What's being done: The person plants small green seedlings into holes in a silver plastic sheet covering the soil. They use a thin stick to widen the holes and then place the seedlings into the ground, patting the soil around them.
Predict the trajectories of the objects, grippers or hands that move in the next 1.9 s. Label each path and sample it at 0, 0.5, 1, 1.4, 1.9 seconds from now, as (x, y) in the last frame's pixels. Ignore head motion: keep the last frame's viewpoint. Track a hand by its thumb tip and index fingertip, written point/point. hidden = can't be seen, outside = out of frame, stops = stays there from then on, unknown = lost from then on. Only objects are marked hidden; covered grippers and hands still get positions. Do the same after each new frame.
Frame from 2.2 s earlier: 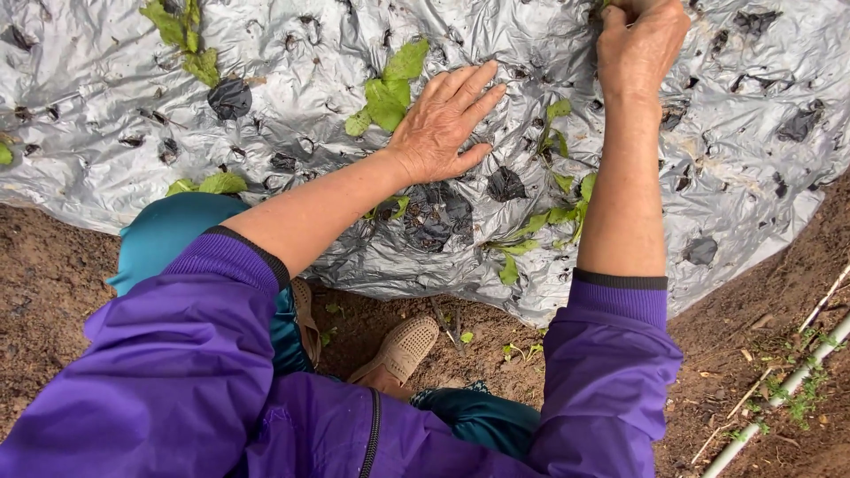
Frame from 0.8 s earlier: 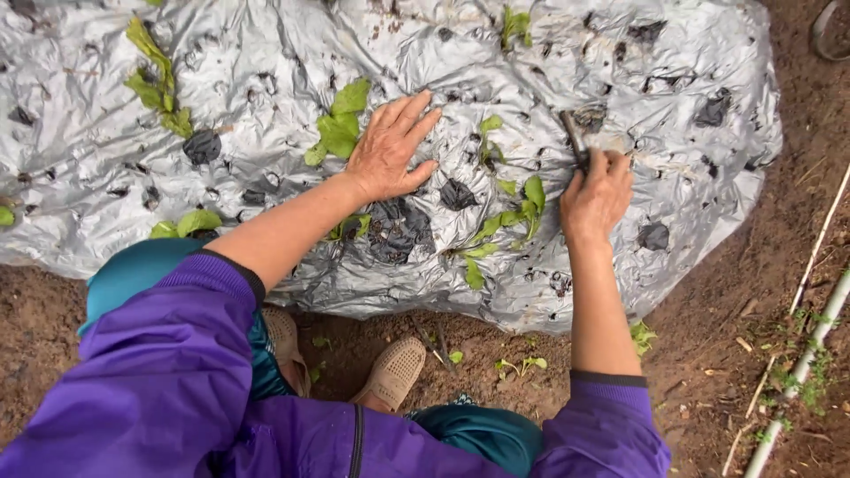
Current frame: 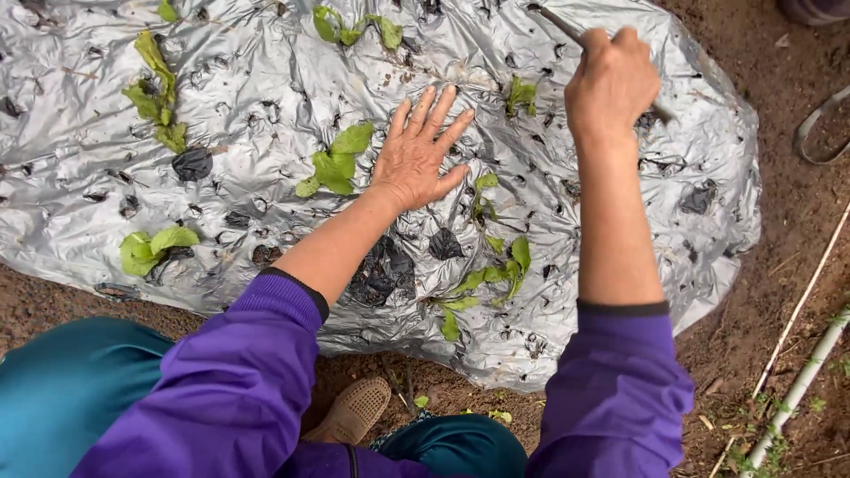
thin brown stick: (598, 60) (628, 11) (613, 184) (604, 293) (602, 339)
left hand: (468, 166)/(472, 107) (465, 163)/(468, 105) (475, 163)/(477, 106) (477, 175)/(486, 123) (484, 182)/(482, 132)
right hand: (597, 51)/(591, 50) (555, 28)/(540, 16) (628, 51)/(632, 49) (614, 299)/(618, 288) (617, 389)/(626, 386)

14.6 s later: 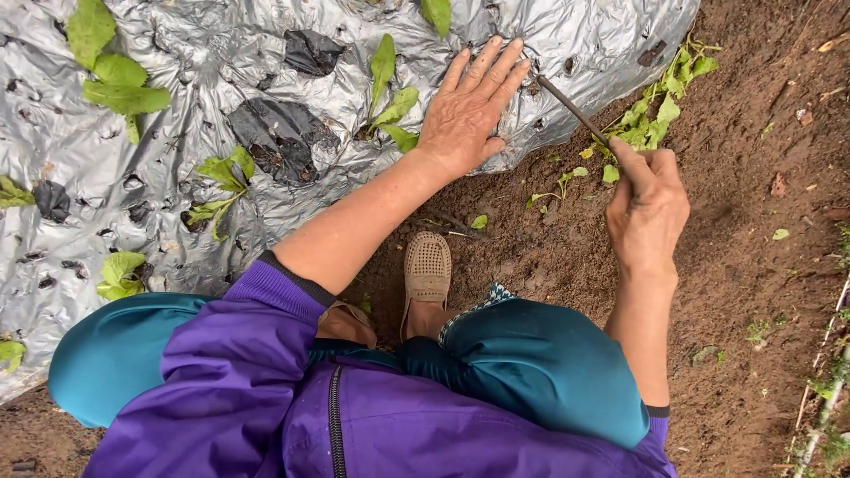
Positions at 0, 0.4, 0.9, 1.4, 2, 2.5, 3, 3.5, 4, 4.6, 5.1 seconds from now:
thin brown stick: (590, 126) (565, 98) (643, 90) (651, 102) (657, 112) (657, 112) (657, 112) (657, 112) (642, 119) (597, 118) (508, 114)
bunch of green seedlings: (656, 109) (656, 109) (656, 109) (656, 109) (656, 109) (656, 109) (656, 109) (656, 109) (656, 109) (656, 109) (639, 127)
small green seedling: (436, 13) (436, 13) (436, 13) outside (512, 10) (561, 44) (523, 43) (534, 52) (525, 41) stops
left hand: (503, 144)/(527, 60) (498, 143)/(525, 67) (498, 143)/(528, 65) outside (536, 52)/(536, 71) (491, 117)/(515, 66) (492, 116)/(512, 63) (508, 127)/(530, 70) (501, 144)/(536, 110) (597, 163)/(605, 108) (502, 141)/(512, 140)
right hand: (627, 166)/(615, 143) (613, 144)/(601, 124) (686, 88)/(667, 91) (625, 130)/(652, 115) (554, 82)/(547, 72) (562, 74)/(559, 76) (535, 76)/(542, 67) (544, 83)/(550, 73) (621, 143)/(626, 140) (632, 143)/(630, 140) (694, 48)/(716, 41)

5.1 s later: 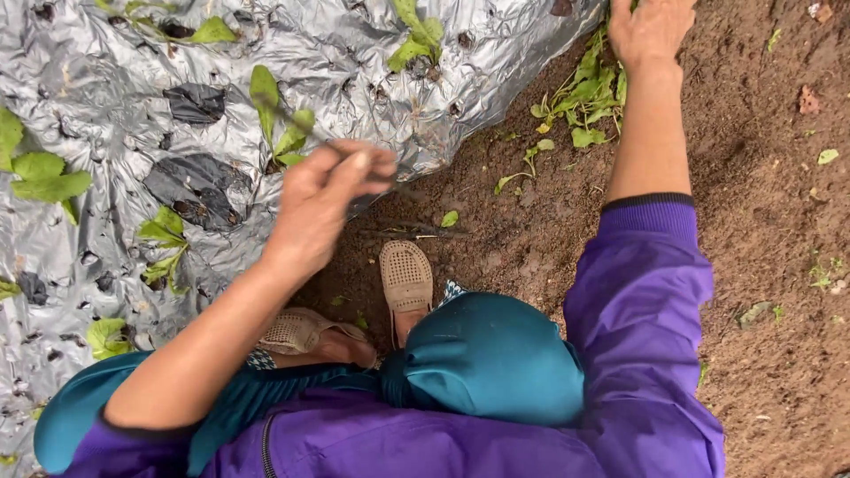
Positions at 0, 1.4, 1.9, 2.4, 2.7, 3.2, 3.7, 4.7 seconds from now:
thin brown stick: (319, 143) (134, 196) (98, 225) outside outside outside outside hidden
bunch of green seedlings: (591, 86) (592, 125) (557, 161) (522, 163) (482, 127) (391, 211) hidden hidden
left hand: (364, 160)/(380, 155) (131, 192)/(154, 188) (61, 223)/(91, 210) outside/(14, 272) outside/(39, 317) (1, 390)/(58, 360) outside unknown
right hand: outside (588, 115)/(601, 117) (544, 168)/(562, 149) (505, 162)/(521, 148) (445, 125)/(477, 107) (220, 204)/(277, 120) unknown

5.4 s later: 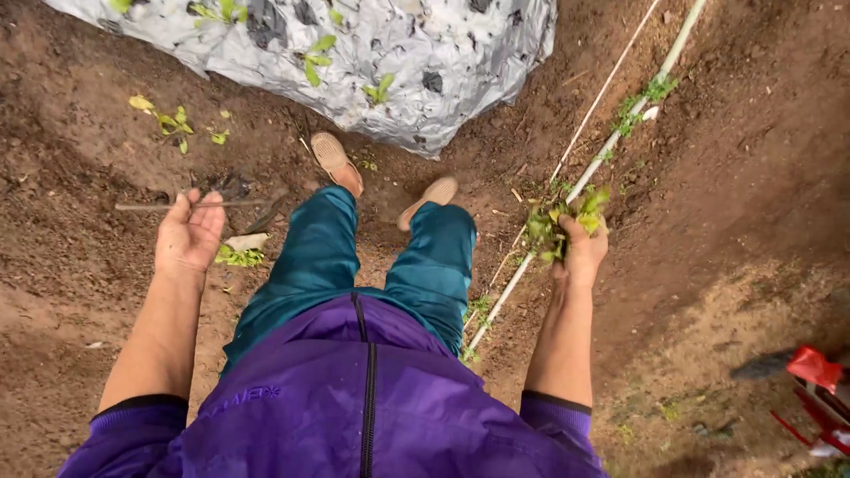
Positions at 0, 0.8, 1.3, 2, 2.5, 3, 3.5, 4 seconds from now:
thin brown stick: (193, 204) (423, 182) (419, 134) (415, 79) (449, 83) (435, 48) (425, 52) (423, 32)
bunch of green seedlings: (567, 222) (628, 89) (568, 58) (533, 35) stops
left hand: (181, 196)/(197, 193) (420, 174)/(426, 170) (428, 107)/(433, 105) (422, 81)/(428, 81) (456, 86)/(455, 93) (383, 67)/(382, 43) (404, 71)/(392, 40) (402, 73)/(391, 38)
right hand: (563, 213)/(582, 211) (622, 82)/(637, 63) (549, 49)/(573, 34) (534, 12)/outside (441, 75)/(437, 73) (434, 45)/(431, 43) (424, 50)/(421, 50) (430, 39)/(418, 33)

